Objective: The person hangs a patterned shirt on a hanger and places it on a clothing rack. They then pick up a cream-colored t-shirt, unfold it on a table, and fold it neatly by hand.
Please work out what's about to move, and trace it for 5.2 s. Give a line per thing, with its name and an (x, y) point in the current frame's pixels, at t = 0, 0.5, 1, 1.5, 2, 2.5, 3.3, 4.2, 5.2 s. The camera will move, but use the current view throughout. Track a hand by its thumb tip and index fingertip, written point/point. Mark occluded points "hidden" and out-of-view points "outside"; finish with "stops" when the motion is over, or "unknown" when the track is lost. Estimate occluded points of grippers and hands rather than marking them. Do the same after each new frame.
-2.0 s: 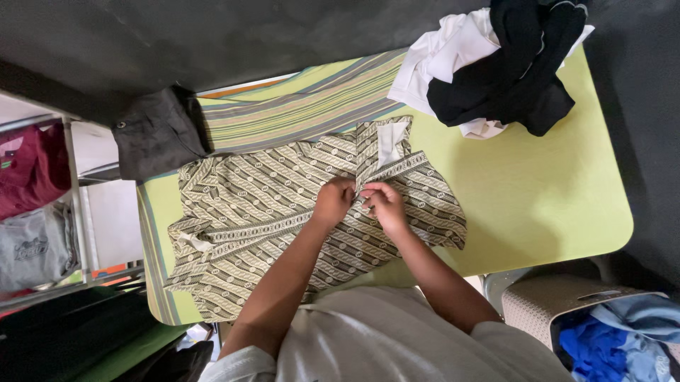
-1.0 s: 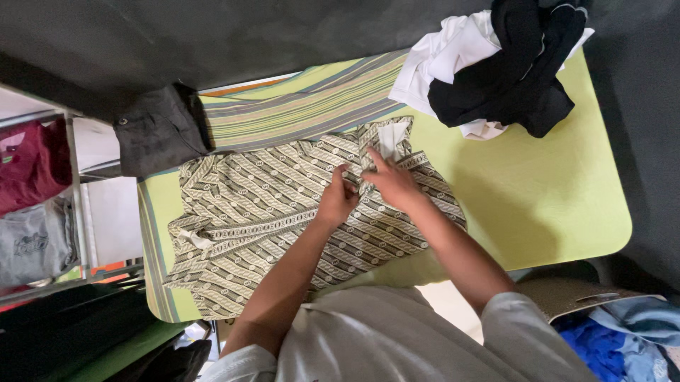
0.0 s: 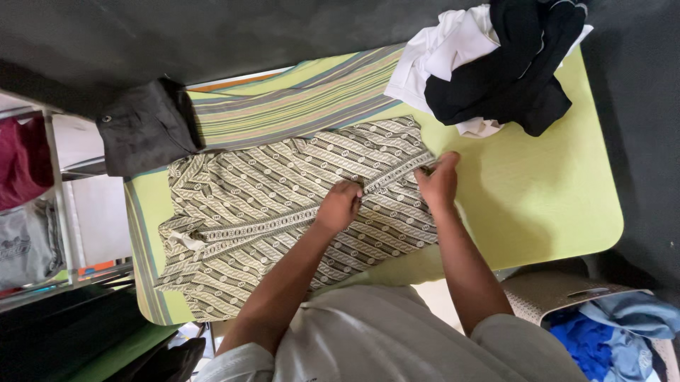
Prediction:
patterned batik shirt: (300, 214) (297, 225) (289, 231) (223, 290) (223, 290) (223, 290) (223, 290) (223, 290) (244, 247)
light teal hanger: hidden hidden hidden hidden outside outside outside (219, 302) (238, 278)
left hand: (356, 200)/(359, 193) (293, 261)/(271, 240) (258, 282)/(229, 274) (213, 313)/(191, 302) outside outside outside (278, 337)/(252, 288) (221, 303)/(225, 297)
right hand: (419, 171)/(441, 159) (425, 180)/(442, 169) (457, 180)/(467, 181) (279, 263)/(275, 248) outside outside outside (287, 322)/(273, 287) (268, 312)/(287, 278)

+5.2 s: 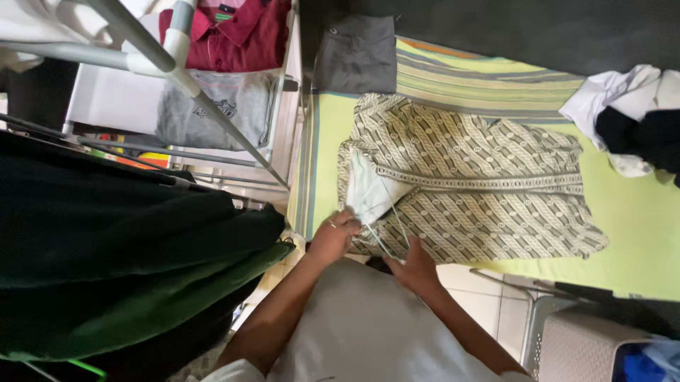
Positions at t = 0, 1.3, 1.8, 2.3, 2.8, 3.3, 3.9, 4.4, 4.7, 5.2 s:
light teal hanger: (377, 218) (352, 188) (347, 192) (338, 180) (332, 160) stops
left hand: (347, 233)/(357, 230) (345, 195)/(346, 184) (353, 238)/(341, 238) (340, 226)/(344, 234) (348, 223)/(349, 217) (362, 200)/(359, 193) (377, 188)/(371, 182) (373, 189)/(369, 187) stops
right hand: (385, 258)/(408, 236) (353, 206)/(384, 198) (345, 201)/(363, 198) (346, 194)/(375, 178) (393, 186)/(393, 185) (385, 167)/(384, 166) (387, 166)/(386, 165) (382, 177)/(384, 177) (383, 177)/(381, 174) (379, 181)/(381, 180)

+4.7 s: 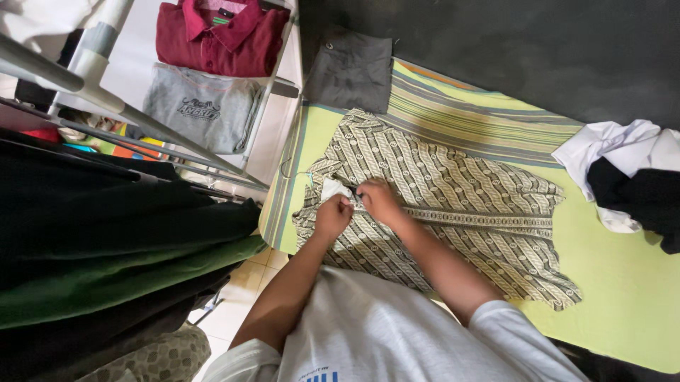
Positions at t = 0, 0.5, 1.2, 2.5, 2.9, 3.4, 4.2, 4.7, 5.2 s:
patterned batik shirt: (440, 212) (441, 211) (439, 211) (436, 212) (429, 210) stops
left hand: (350, 207)/(348, 206) (350, 206)/(350, 207) (349, 206)/(352, 204) (344, 206)/(342, 201) (321, 204)/(313, 197) (323, 200)/(320, 190) (324, 190)/(327, 189) stops
right hand: (362, 195)/(360, 191) (357, 199)/(359, 197) (359, 203)/(358, 200) (358, 198)/(353, 198) (328, 186)/(335, 178) (337, 182)/(337, 178) (331, 187)/(329, 186) (335, 195)/(324, 187) (334, 191)/(337, 189)

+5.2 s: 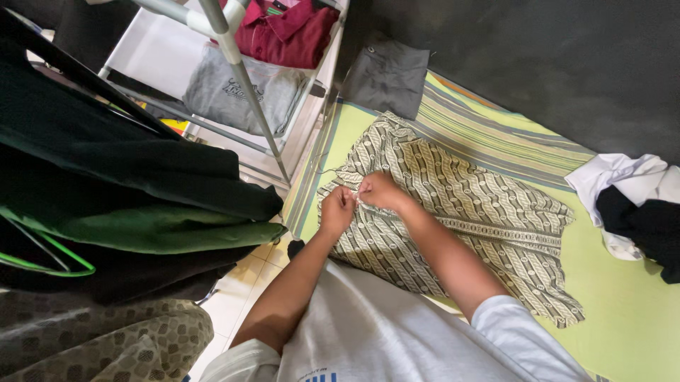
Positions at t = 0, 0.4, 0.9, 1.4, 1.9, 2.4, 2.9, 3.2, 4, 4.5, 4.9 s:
patterned batik shirt: (452, 221) (452, 223) (451, 219) (451, 214) (445, 223) (478, 264) (483, 320) (482, 351) outside outside outside
light teal hanger: (335, 171) (335, 171) (335, 171) (330, 171) (349, 166) (433, 212) (473, 337) (478, 375) outside outside outside
left hand: (352, 196)/(352, 196) (350, 195)/(350, 196) (320, 194)/(310, 191) (342, 225)/(335, 211) (343, 234)/(335, 223) (357, 239)/(355, 232) (390, 319)/(387, 309) (393, 356)/(391, 339) (290, 377)/(293, 367) outside outside
right hand: (360, 196)/(362, 195) (362, 192)/(360, 193) (375, 183)/(372, 186) (339, 172)/(332, 165) (350, 169)/(354, 170) (425, 218)/(430, 227) (464, 337)/(467, 350) (467, 381)/outside outside outside outside

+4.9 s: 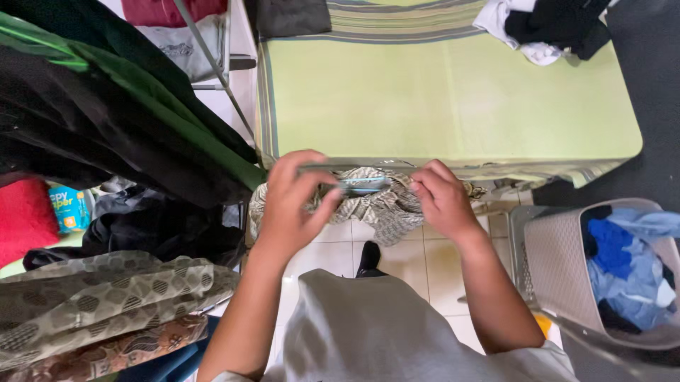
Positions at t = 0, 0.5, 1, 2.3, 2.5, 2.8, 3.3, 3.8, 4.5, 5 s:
patterned batik shirt: (374, 204) (396, 170) (394, 161) (364, 122) (349, 116) (331, 126) (333, 121) (330, 107) (341, 104) (352, 112)
light teal hanger: (363, 185) (386, 155) (382, 111) (317, 87) (315, 80) (301, 77) (333, 92) (378, 58) (387, 66) (381, 78)
left hand: (338, 194)/(330, 181) (377, 148)/(374, 140) (369, 117)/(365, 112) (300, 105)/(305, 88) (300, 94)/(301, 81) (288, 93)/(287, 78) (328, 95)/(325, 82) (205, 88)/(204, 87) (277, 85)/(267, 71) (301, 96)/(284, 66)
right hand: (413, 182)/(413, 180) (431, 148)/(434, 146) (476, 140)/(478, 137) (458, 68)/(458, 73) (463, 60)/(467, 50) (434, 94)/(437, 88) (341, 94)/(346, 97) (387, 60)/(389, 65) (392, 63)/(398, 70) (383, 76)/(393, 83)

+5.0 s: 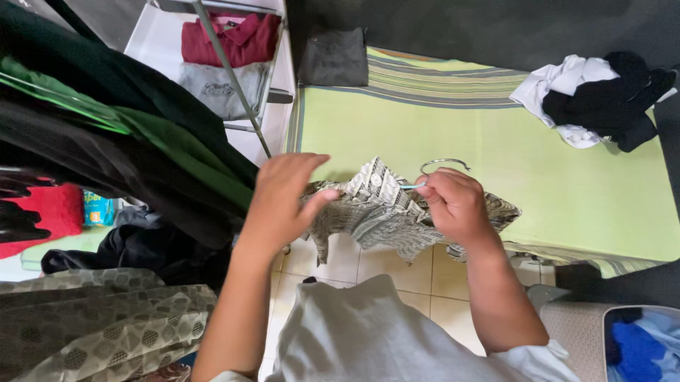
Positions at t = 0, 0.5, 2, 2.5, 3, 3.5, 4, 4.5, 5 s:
patterned batik shirt: (382, 212) (376, 219) (369, 213) (367, 215) (366, 217) (367, 219) (368, 219) (371, 216) (375, 217)
light teal hanger: (416, 187) (398, 189) (376, 174) (364, 183) (363, 184) (359, 195) (366, 185) (369, 185) (373, 188)
left hand: (334, 197)/(322, 168) (341, 199)/(338, 188) (342, 165)/(314, 170) (319, 163)/(321, 178) (315, 165)/(318, 170) (325, 174)/(311, 192) (340, 174)/(330, 173) (336, 172)/(326, 168) (344, 181)/(338, 170)
right hand: (419, 184)/(428, 190) (411, 196)/(417, 189) (404, 185)/(412, 174) (398, 192)/(406, 186) (397, 192)/(404, 184) (390, 202)/(395, 194) (403, 188)/(412, 181) (400, 189)/(406, 182) (400, 190)/(407, 183)

